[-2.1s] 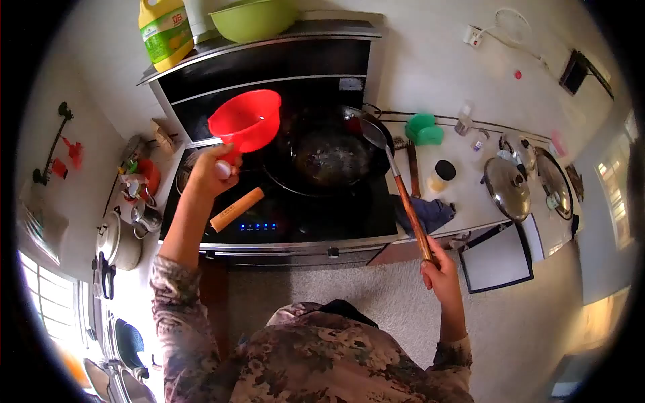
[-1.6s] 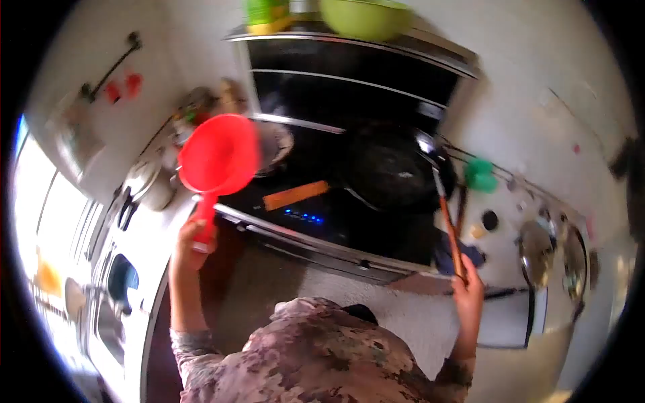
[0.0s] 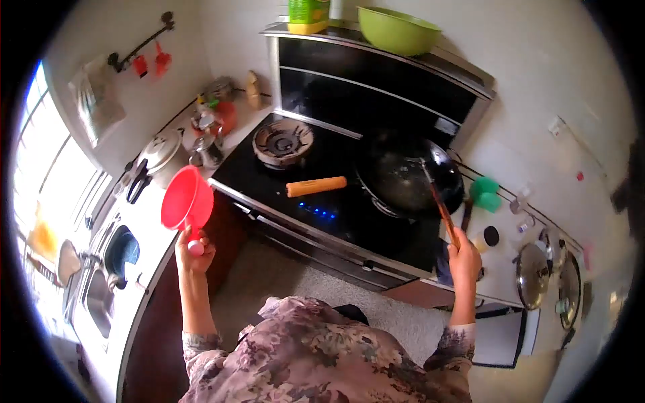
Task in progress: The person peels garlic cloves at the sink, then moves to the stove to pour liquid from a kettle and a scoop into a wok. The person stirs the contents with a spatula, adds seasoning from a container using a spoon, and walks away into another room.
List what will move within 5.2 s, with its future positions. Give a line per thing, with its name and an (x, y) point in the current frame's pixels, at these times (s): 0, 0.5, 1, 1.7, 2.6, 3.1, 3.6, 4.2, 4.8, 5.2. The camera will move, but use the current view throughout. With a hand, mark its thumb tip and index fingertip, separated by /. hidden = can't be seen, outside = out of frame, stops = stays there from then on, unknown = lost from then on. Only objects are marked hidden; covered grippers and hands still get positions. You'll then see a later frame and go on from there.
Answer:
red plastic water scoop: (187, 203) (158, 240) (153, 224) (144, 214) stops
white seasoning container with hinged lid: (207, 122) (207, 122) (207, 122) (207, 122) (207, 122) (207, 122) (207, 122) (206, 120) (209, 116) (210, 98)
left hand: (189, 226)/(194, 226) (158, 245)/(157, 247) (158, 234)/(160, 236) (209, 265)/(213, 267) (232, 267)/(234, 261) (197, 109)/(197, 107) (213, 92)/(214, 91) (205, 126)/(209, 125) (210, 119)/(214, 118) (202, 105)/(206, 104)
right hand: (452, 246)/(459, 229) (442, 229)/(449, 212) (327, 211)/(326, 195) (276, 188)/(272, 177) (363, 182)/(358, 172) (285, 145)/(284, 137) (271, 158)/(278, 153) (283, 146)/(289, 143) (283, 164)/(283, 152) (287, 169)/(286, 157)

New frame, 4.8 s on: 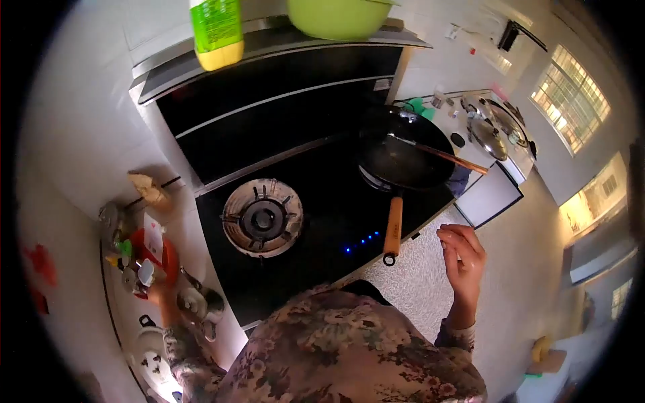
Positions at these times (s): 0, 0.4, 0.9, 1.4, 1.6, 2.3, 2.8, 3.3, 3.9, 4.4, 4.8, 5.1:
white seasoning container with hinged lid: (150, 273) (133, 255) (231, 227) (409, 198) (416, 206) (409, 226) (404, 231) (410, 227) (363, 233) (330, 253) (328, 253) (331, 249)
small metal spoon: hidden hidden hidden (414, 188) (414, 188) (415, 217) (407, 231) (433, 216) (443, 154) (429, 143) stops
left hand: (153, 274)/(154, 267) (132, 270)/(135, 265) (169, 241)/(195, 230) (383, 211)/(380, 201) (383, 223)/(379, 208) (394, 246)/(383, 250) (389, 249)/(379, 249) (383, 239)/(377, 228) (339, 251)/(330, 237) (315, 279)/(300, 271) (315, 279)/(302, 271) (316, 274)/(300, 264)
right hand: (449, 241)/(445, 234) (447, 242)/(445, 234) (471, 228)/(469, 221) (475, 216)/(473, 209) (466, 215)/(465, 198) (431, 231)/(433, 218) (422, 230)/(422, 224) (457, 205)/(452, 204) (464, 153)/(461, 150) (450, 141)/(446, 138) (442, 142)/(439, 138) (445, 145)/(443, 139)

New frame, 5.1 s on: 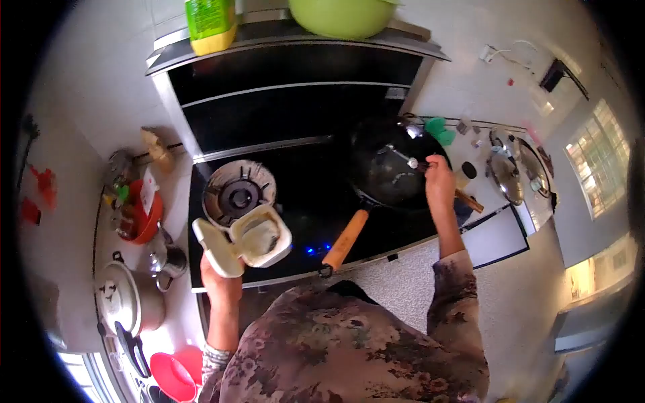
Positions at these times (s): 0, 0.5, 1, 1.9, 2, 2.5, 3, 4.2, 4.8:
white seasoning container with hinged lid: (259, 238) (282, 244) (272, 254) (276, 244) (274, 245) (253, 248) (254, 240) (255, 237) (127, 214)
small metal spoon: (421, 164) (318, 247) (284, 256) (418, 178) (420, 170) (410, 162) (410, 164) (269, 237) hidden
left hand: (239, 256)/(228, 242) (245, 255)/(245, 259) (234, 268)/(239, 257) (244, 252)/(244, 243) (241, 251)/(241, 244) (227, 261)/(224, 255) (229, 253)/(225, 245) (225, 242)/(229, 249) (113, 227)/(119, 224)
right hand: (432, 167)/(431, 160) (356, 255)/(349, 243) (303, 255)/(297, 249) (442, 180)/(438, 177) (441, 173)/(438, 170) (427, 159)/(423, 158) (428, 164)/(424, 161) (278, 233)/(268, 214) (321, 258)/(314, 239)

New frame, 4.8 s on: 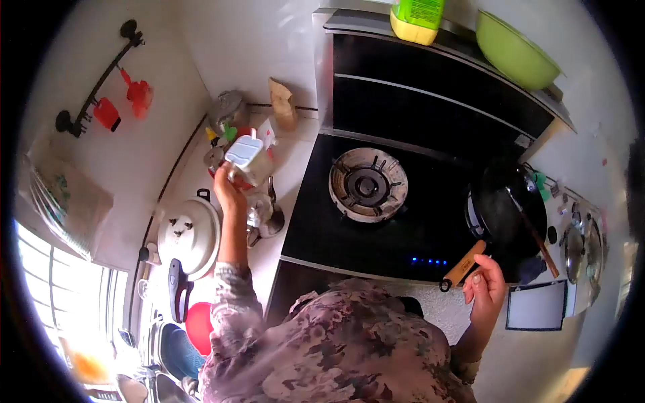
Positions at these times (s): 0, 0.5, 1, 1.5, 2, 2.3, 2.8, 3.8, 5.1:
metal spatula with wooden handle: (533, 231) (533, 231) (533, 231) (533, 231) (533, 231) (533, 231) (533, 231) (533, 231) (538, 245)
left hand: (225, 167)/(232, 166) (238, 152)/(241, 151) (238, 161)/(240, 160) (327, 140)/(329, 135) (524, 368)/(534, 352) (527, 362)/(540, 348) (519, 329)/(517, 325) (520, 332)/(516, 332) (553, 257)/(549, 256)
right hand: (477, 275)/(478, 258) (466, 293)/(469, 276) (459, 288)/(460, 275) (449, 308)/(453, 293) (482, 366)/(486, 362) (496, 370)/(504, 359) (555, 360)/(560, 353) (588, 281)/(590, 273) (583, 303)/(584, 295)

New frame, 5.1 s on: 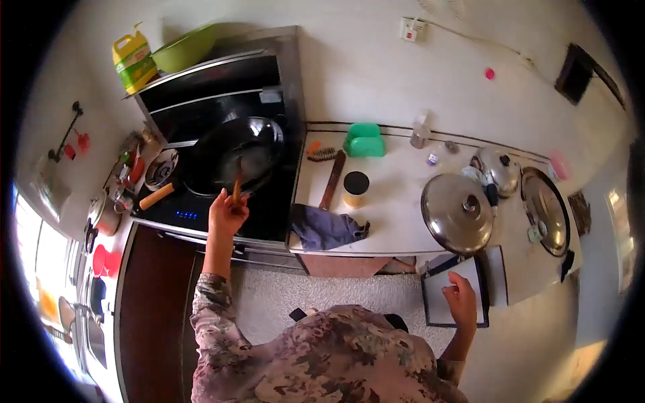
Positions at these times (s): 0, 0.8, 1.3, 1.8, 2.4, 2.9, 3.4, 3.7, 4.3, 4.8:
metal spatula with wooden handle: (238, 185) (198, 201) (197, 200) (197, 200) (197, 200) (197, 200) hidden hidden hidden hidden
left hand: (223, 190)/(236, 192) (158, 205)/(175, 211) (270, 291)/(271, 294) (317, 315)/(316, 317) (317, 312)/(316, 313) (312, 305)/(311, 306) (347, 312)/(346, 313) (393, 322)/(392, 323) (460, 345)/(459, 345) (516, 362)/(515, 362)
right hand: (448, 290)/(453, 275) (424, 290)/(429, 274) (437, 306)/(444, 293) (427, 316)/(435, 303) (409, 323)/(417, 310) (409, 355)/(420, 345) (455, 374)/(463, 365) outside/(484, 399) outside outside

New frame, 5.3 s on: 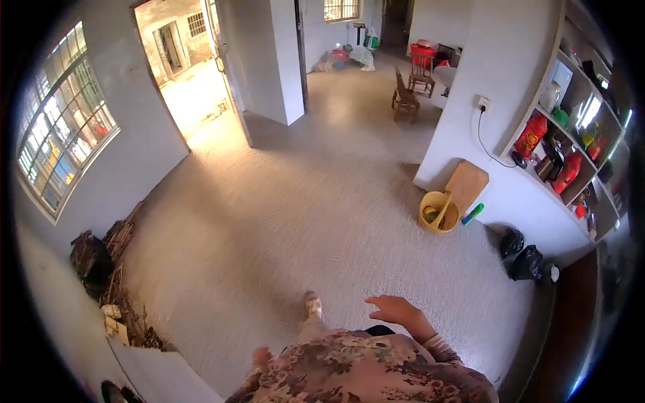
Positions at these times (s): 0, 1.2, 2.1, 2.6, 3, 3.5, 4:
left hand: (276, 351)/(273, 349) (287, 180)/(288, 183) (360, 105)/(359, 107) (345, 96)/(344, 98) (346, 84)/(345, 85) (371, 61)/(370, 62) (354, 63)/(355, 64)
right hand: (373, 315)/(370, 300) (386, 123)/(385, 119) (393, 73)/(394, 73) (376, 56)/(375, 56) (380, 47)/(381, 48) (386, 42)/(386, 42) (388, 35)/(389, 35)

